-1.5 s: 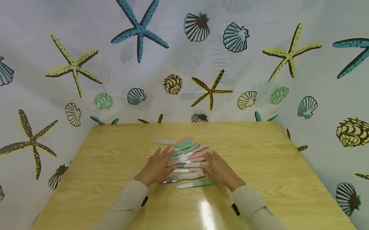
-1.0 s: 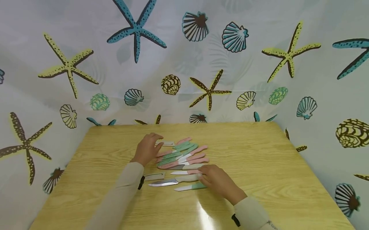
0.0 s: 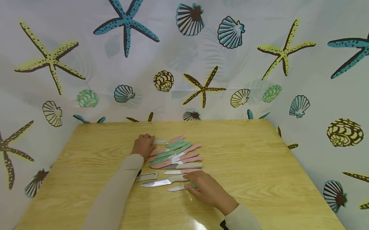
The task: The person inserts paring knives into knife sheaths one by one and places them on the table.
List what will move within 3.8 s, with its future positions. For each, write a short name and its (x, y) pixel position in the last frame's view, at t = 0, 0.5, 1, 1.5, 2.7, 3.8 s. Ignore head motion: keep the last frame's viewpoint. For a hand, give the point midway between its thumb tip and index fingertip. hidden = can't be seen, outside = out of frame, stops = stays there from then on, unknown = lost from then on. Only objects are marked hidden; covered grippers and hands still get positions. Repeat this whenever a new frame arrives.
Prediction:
beige knife sheath: (159, 142) (159, 143) (156, 141) (156, 141) (160, 159) (161, 161)
beige-handled steel knife: (169, 181) (169, 181) (169, 181) (169, 181) (170, 180) (180, 178)
left hand: (159, 140) (159, 142) (155, 141) (155, 141) (158, 157) (158, 159)
right hand: (185, 179) (187, 181) (187, 181) (188, 175) (183, 173) (192, 174)

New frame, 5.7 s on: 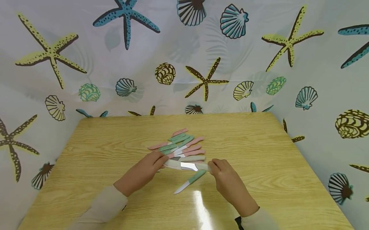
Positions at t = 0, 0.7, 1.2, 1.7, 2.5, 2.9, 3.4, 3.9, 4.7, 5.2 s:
beige knife sheath: (172, 164) (178, 166) (178, 168) (182, 158) (218, 152) (216, 153) (213, 150) stops
beige-handled steel knife: (195, 167) (191, 168) (191, 173) (197, 168) (223, 166) (221, 168) stops
left hand: (168, 159) (176, 162) (177, 162) (166, 155) (152, 152) (153, 152) (162, 146) (173, 135) (176, 133) (179, 132)
right hand: (212, 166) (203, 170) (202, 176) (208, 174) (226, 176) (223, 177) (220, 168) (209, 172) (199, 179) (201, 181)

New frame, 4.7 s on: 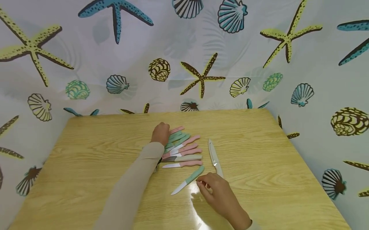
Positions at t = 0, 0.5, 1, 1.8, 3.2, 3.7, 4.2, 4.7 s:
pink knife sheath: (176, 130) (179, 129) (175, 129) (180, 125) (169, 148) (169, 150) (168, 151) (166, 151)
left hand: (172, 132) (175, 131) (170, 132) (178, 127) (165, 148) (165, 149) stops
right hand: (198, 180) (200, 182) (199, 183) (203, 169) (190, 143) stops

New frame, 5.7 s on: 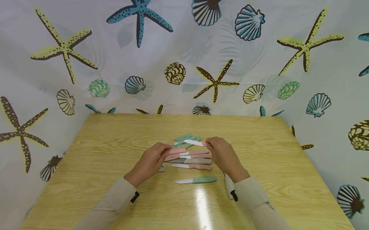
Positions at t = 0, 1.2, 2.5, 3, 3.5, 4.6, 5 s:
pink knife sheath: (176, 151) (180, 154) (187, 162) (233, 157) stops
pink-handled paring knife: (202, 144) (201, 154) (201, 167) (239, 169) (235, 171) stops
left hand: (173, 150) (177, 152) (181, 157) (171, 154) (167, 155) (163, 143) (165, 145)
right hand: (206, 144) (206, 154) (205, 166) (237, 169) (235, 172) (211, 184) (207, 192)

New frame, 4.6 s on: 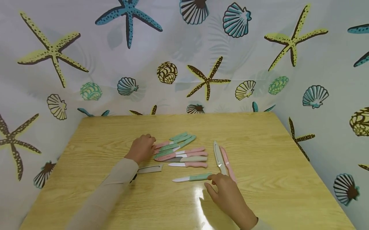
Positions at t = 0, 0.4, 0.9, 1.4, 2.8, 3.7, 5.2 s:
pink knife sheath: (161, 145) (161, 145) (164, 143) (163, 140) (166, 147) (170, 147) (170, 155)
left hand: (158, 143) (160, 145) (160, 146) (159, 144) (161, 151) (164, 154) (166, 158)
right hand: (207, 180) (203, 188) (202, 191) (203, 190) (196, 146) (193, 146) (204, 148)

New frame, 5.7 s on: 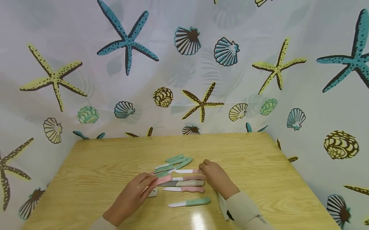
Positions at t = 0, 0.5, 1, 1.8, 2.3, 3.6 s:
pink knife sheath: (163, 180) (163, 180) (164, 181) (170, 189) (172, 189) (230, 178)
pink-handled paring knife: (193, 171) (192, 178) (192, 180) (184, 189) (185, 189) (235, 192)
left hand: (159, 179) (160, 179) (160, 180) (167, 185) (170, 185) (161, 185)
right hand: (202, 170) (200, 176) (202, 177) (194, 185) (192, 186) (236, 196)

